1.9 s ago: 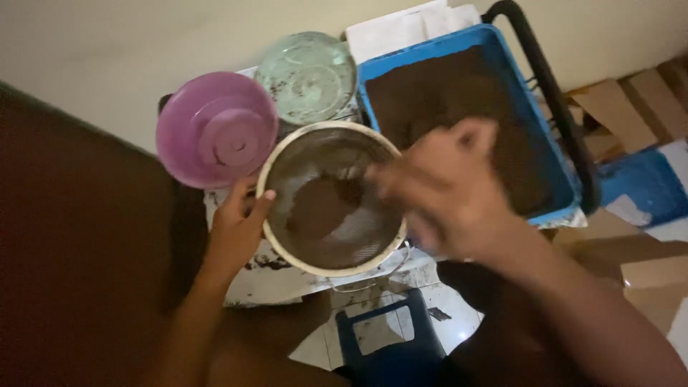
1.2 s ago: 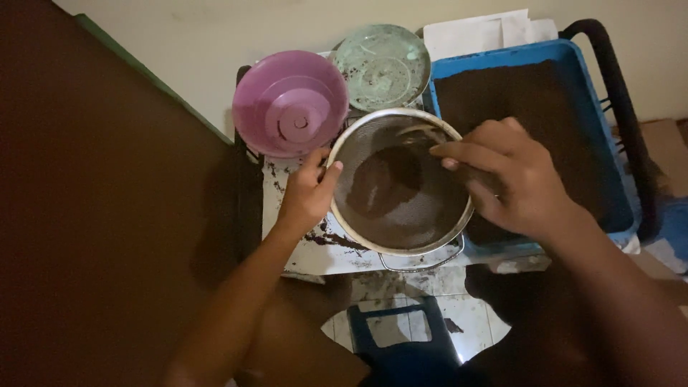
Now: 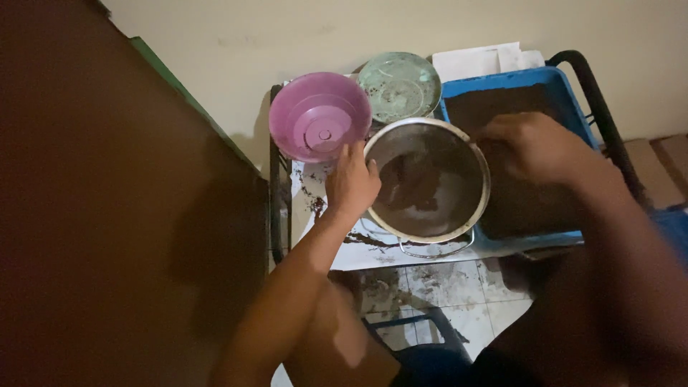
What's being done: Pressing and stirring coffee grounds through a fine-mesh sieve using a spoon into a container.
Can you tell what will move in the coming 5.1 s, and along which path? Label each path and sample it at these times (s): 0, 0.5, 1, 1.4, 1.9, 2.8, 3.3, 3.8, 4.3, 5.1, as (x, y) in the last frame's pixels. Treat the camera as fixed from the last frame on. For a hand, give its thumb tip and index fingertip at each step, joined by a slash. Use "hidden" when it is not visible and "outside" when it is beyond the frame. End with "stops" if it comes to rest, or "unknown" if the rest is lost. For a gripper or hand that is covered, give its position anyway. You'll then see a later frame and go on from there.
metal spoon: (457, 148) (445, 140) (443, 137) (443, 141) (450, 153) (458, 166) (436, 160) (460, 159) (423, 155) (459, 166)
left hand: (374, 161)/(364, 148) (374, 143)/(368, 139) (376, 139)/(372, 143) (374, 148)/(370, 143) (375, 148)/(373, 139) (374, 151)/(373, 146) (374, 149)/(375, 143) (374, 151)/(376, 143) (377, 143)/(377, 137) (374, 151)/(374, 144)
right hand: (500, 153)/(474, 139) (482, 165)/(468, 132) (486, 163)/(469, 126) (523, 139)/(479, 128) (518, 143)/(485, 141) (518, 161)/(484, 156) (488, 159)/(457, 149) (528, 155)/(489, 145) (476, 157)/(449, 149) (526, 150)/(491, 151)

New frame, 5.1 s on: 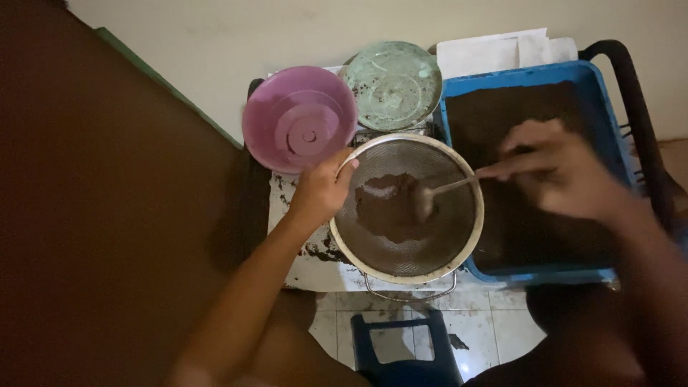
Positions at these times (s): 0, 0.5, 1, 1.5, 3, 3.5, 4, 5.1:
metal spoon: (449, 186) (414, 182) (467, 180) (403, 184) (418, 181) (423, 187) stops
right hand: (530, 173)/(488, 171) (475, 179)/(439, 174) (537, 162)/(508, 161) (459, 174)/(433, 177) (476, 170)/(447, 172) (480, 176)/(452, 180) (478, 181)/(454, 181) (483, 182)/(453, 183)

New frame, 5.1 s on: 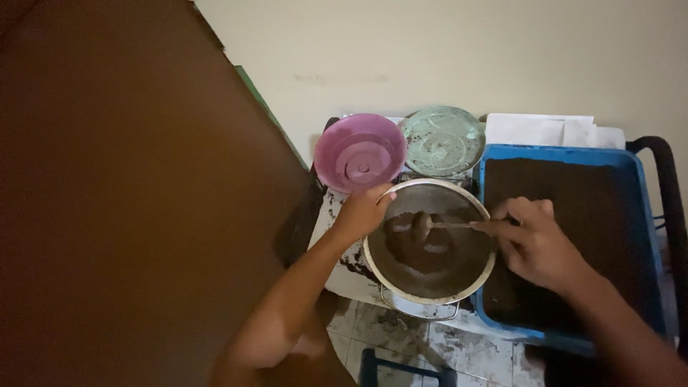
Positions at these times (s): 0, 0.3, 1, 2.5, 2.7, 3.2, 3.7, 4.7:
metal spoon: (448, 225) (452, 228) (488, 217) (478, 239) (473, 239) (473, 232) (473, 236) (477, 225)
left hand: (393, 194)/(392, 185) (388, 206)/(389, 202) (385, 198)/(383, 201) (382, 206)/(376, 219) (383, 206)/(379, 217) (386, 209)/(380, 219) (392, 217)/(376, 206) (378, 213)/(373, 218)
right hand: (503, 233)/(474, 227) (501, 241)/(474, 231) (546, 244)/(520, 226) (538, 252)/(511, 243) (526, 252)/(501, 241) (535, 249)/(507, 237) (525, 251)/(506, 240) (538, 246)/(511, 236)

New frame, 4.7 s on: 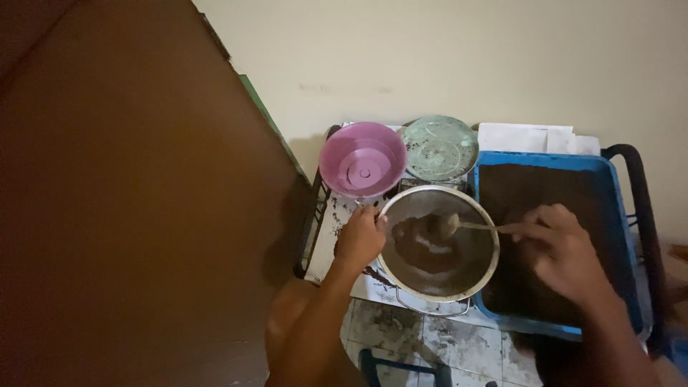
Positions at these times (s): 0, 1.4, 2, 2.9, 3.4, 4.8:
metal spoon: (475, 226) (472, 237) (471, 237) (474, 239) (474, 240) (485, 235)
left hand: (383, 216)/(378, 221) (368, 204)/(361, 199) (108, 205)/(12, 212) (13, 236)/outside (100, 244)/(14, 268) (374, 193)/(373, 203)
right hand: (531, 243)/(507, 235) (526, 250)/(503, 239) (531, 252)/(500, 244) (523, 253)/(503, 242) (524, 252)/(501, 244) (561, 260)/(522, 238)

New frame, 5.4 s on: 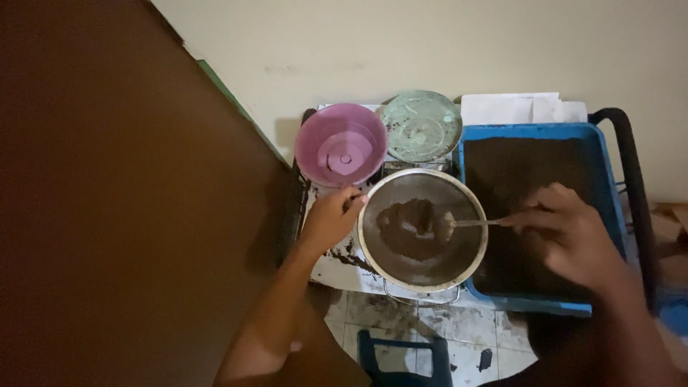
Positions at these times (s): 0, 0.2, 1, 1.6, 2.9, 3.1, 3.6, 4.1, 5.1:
metal spoon: (471, 223) (469, 224) (479, 228) (416, 227) (455, 238) (428, 228) (477, 218) (423, 220) (432, 225)
left hand: (365, 197)/(363, 198) (334, 186)/(318, 150) (372, 206)/(366, 215) (364, 222)/(364, 228) (366, 218)/(365, 225) (362, 218)/(367, 226) (360, 216)/(363, 227) (358, 216)/(363, 224) (358, 219)/(365, 230)
right hand: (529, 233)/(506, 226) (525, 235)/(502, 226) (560, 249)/(512, 229) (470, 241)/(439, 229) (502, 246)/(481, 238) (483, 241)/(451, 229) (554, 243)/(512, 222) (472, 242)/(457, 231) (484, 234)/(460, 227)

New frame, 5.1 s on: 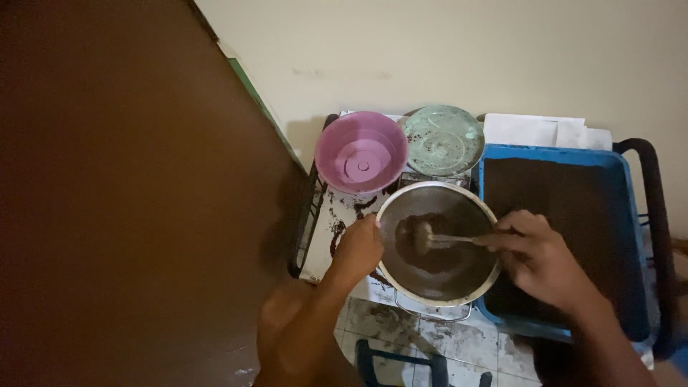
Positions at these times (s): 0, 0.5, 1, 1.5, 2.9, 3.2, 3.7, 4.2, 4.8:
metal spoon: (448, 239) (479, 233) (456, 247) (452, 235) (453, 228) (492, 231) (493, 238) (475, 240) (483, 224)
left hand: (374, 226)/(379, 238) (375, 228)/(378, 238) (372, 230)/(374, 239) (375, 223)/(380, 226) (376, 217)/(375, 237) (377, 212)/(378, 227) (380, 213)/(376, 224) (382, 216)/(368, 213) (386, 212)/(380, 220)
right hand: (500, 253)/(477, 243) (554, 266)/(511, 240) (505, 259)/(483, 253) (494, 246)/(483, 244) (497, 240)/(474, 232) (547, 246)/(530, 240) (544, 250)/(526, 246) (518, 248)/(510, 244) (537, 249)/(517, 232)

